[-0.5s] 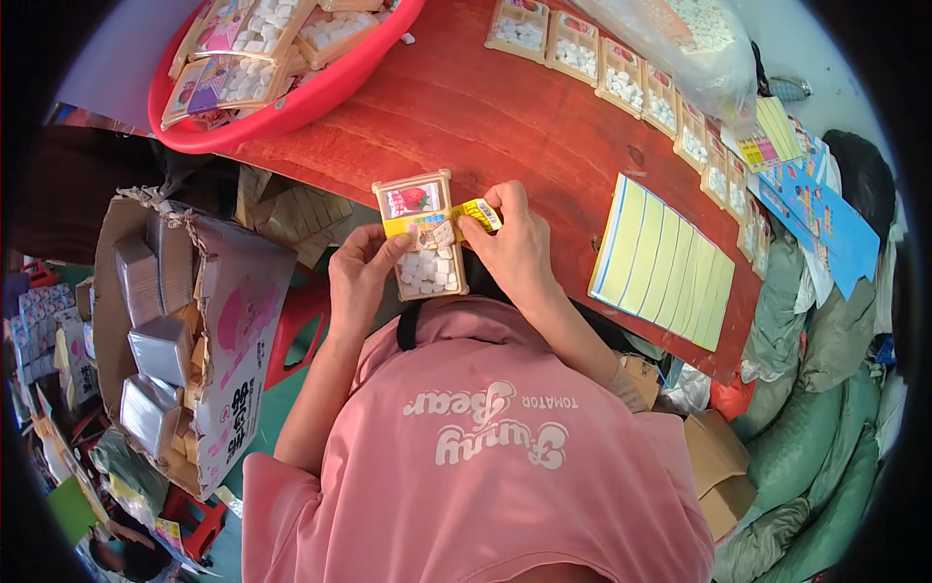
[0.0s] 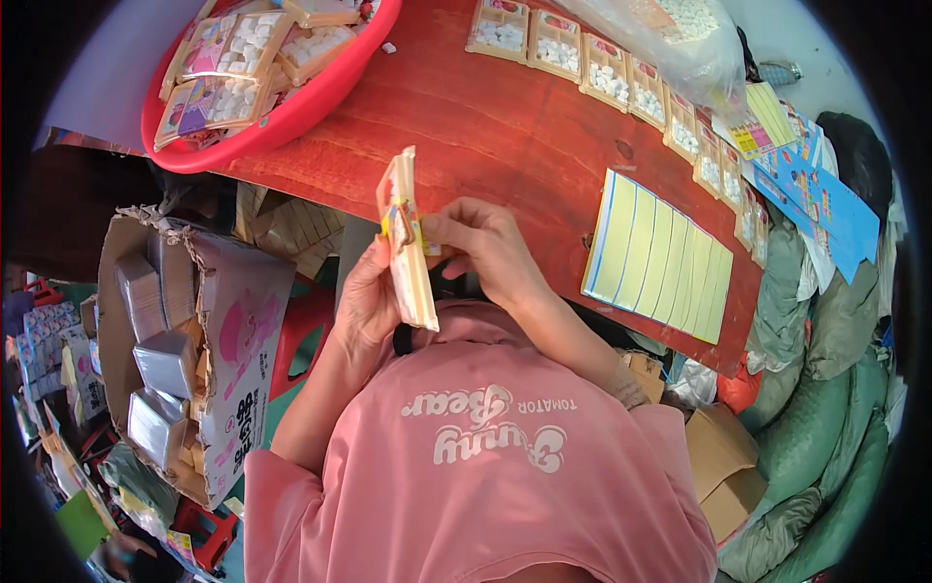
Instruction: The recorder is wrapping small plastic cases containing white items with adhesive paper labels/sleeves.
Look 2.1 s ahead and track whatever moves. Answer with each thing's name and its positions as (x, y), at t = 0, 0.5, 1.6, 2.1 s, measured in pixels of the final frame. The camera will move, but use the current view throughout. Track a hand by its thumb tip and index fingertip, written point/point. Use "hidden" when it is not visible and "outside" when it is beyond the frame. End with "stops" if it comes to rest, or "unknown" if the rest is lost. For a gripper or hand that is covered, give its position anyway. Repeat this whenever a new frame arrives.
small plastic case of white pieces: (406, 239) (388, 237) (226, 3) hidden
yellow label backing sheet with blue stripes: (660, 259) (660, 259) (660, 259) (640, 273)
left hand: (366, 235)/(399, 226) (355, 224)/(412, 227) (195, 7)/(207, 17) (191, 20)/(181, 15)
right hand: (431, 213)/(433, 224) (404, 228)/(421, 233) (562, 241)/(577, 225) (603, 324)/(605, 292)

